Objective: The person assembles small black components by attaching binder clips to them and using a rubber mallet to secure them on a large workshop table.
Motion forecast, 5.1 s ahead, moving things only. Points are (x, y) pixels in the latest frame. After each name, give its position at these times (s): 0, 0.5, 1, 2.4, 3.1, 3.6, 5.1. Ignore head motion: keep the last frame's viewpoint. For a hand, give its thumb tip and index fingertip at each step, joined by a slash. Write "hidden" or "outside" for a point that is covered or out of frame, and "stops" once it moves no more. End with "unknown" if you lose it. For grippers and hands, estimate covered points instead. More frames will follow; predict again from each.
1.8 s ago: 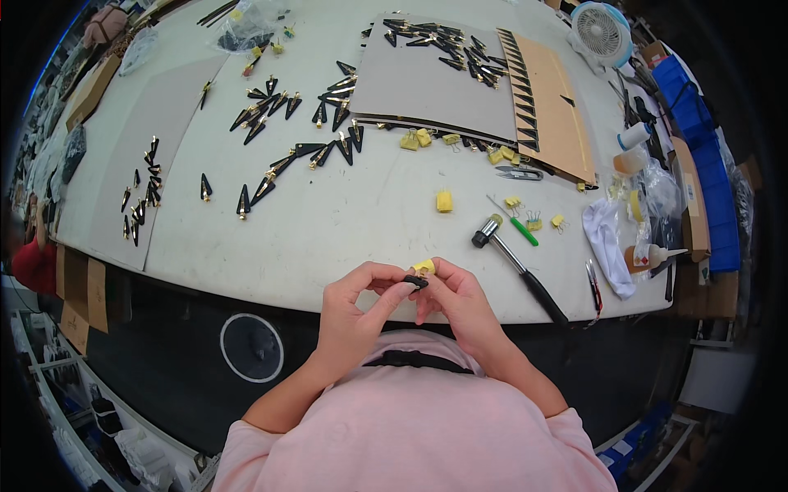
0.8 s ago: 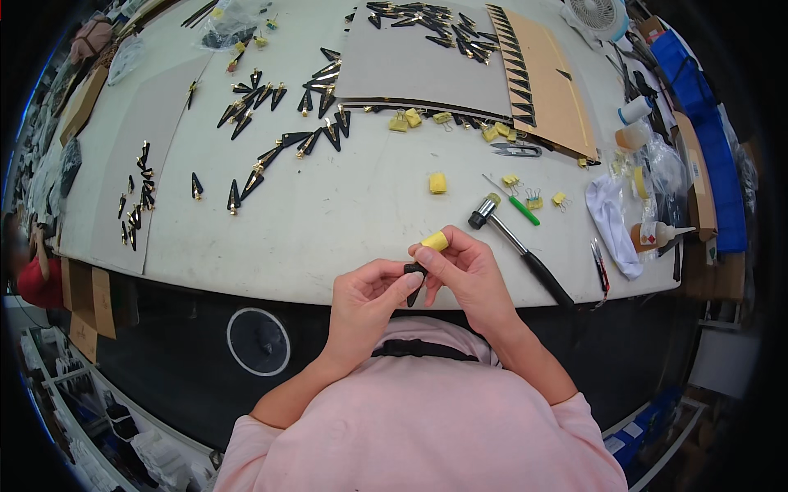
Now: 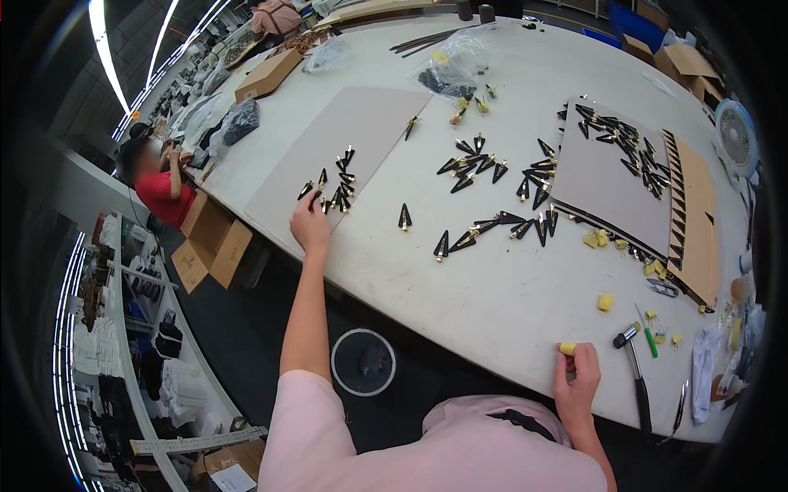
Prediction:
black triangular tab with yellow binder clip: (411, 125) (411, 125) (410, 126) (575, 247) (585, 247) (597, 267) (607, 301)
flat black leather triangle: (710, 219) (710, 219) (710, 219) (706, 218) (711, 230) (633, 294) (619, 285)
left hand: (314, 204)/(316, 193) (370, 180)/(377, 172) (414, 131)/(407, 124) (577, 257)/(579, 244) (585, 257)/(593, 240) (601, 279)/(606, 284) (599, 317)/(620, 319)
right hand: (566, 356)/(563, 350) (560, 357)/(564, 355) (562, 364)/(567, 358) (709, 218)/(711, 212) (709, 232)/(713, 224) (630, 278)/(621, 266) (628, 286)/(629, 279)

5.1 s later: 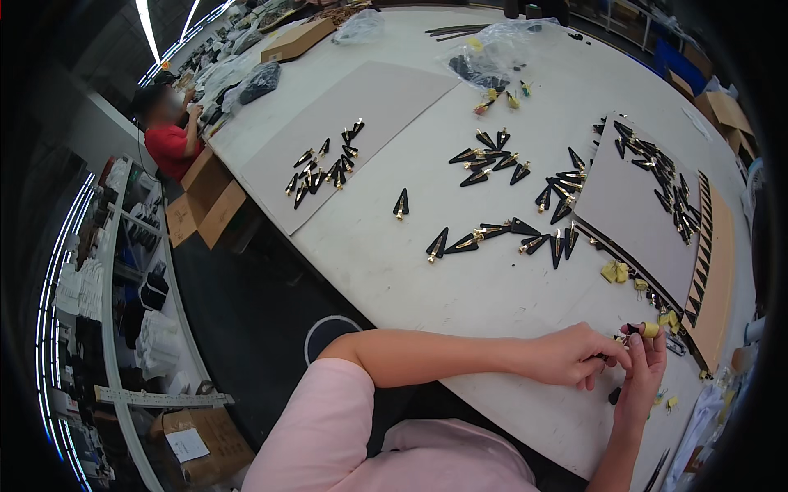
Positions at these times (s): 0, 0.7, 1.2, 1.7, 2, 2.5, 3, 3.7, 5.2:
black triangular tab with yellow binder clip: (612, 348) (555, 366) (567, 382) (571, 378) (585, 380) (583, 377) stops
flat black leather triangle: (630, 333) (572, 398) (584, 405) (580, 399) (587, 399) (585, 396) (584, 399) (572, 400) (576, 397)
left hand: (598, 365)/(622, 372) (560, 378)/(573, 363) (563, 394)/(569, 380) (561, 389)/(570, 376) (573, 386)/(582, 372) (572, 388)/(585, 374) (572, 391)/(586, 374) (566, 389)/(577, 375) (572, 386)/(581, 373)
right hand: (637, 335)/(640, 328) (570, 412)/(579, 396) (583, 412)/(590, 397) (583, 407)/(588, 393) (586, 407)/(594, 398) (584, 403)/(594, 392) (583, 404)/(592, 395) (577, 403)/(582, 393) (579, 402)/(583, 390)

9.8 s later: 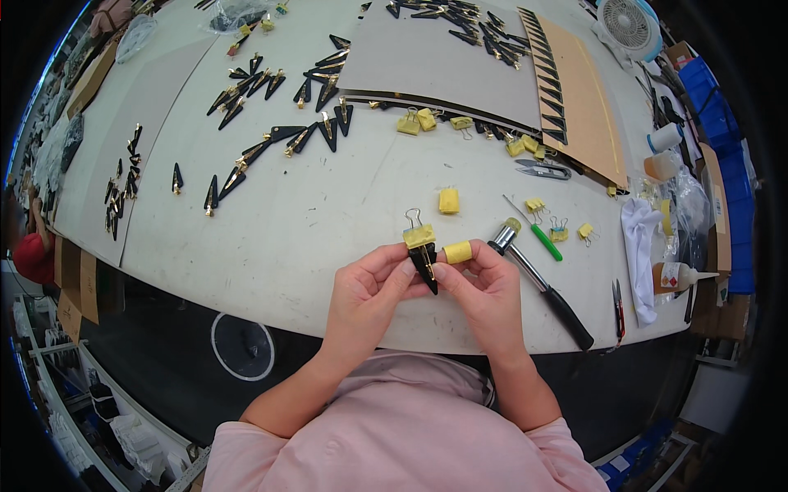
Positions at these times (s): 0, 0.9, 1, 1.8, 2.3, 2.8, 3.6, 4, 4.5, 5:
left hand: (415, 264)/(425, 244) (415, 264)/(425, 244) (414, 265)/(424, 246) (413, 263)/(424, 244) (416, 262)/(424, 244) (403, 257)/(419, 246) (407, 259)/(424, 248) (414, 265)/(420, 249) (408, 264)/(417, 249) (404, 265)/(409, 252)

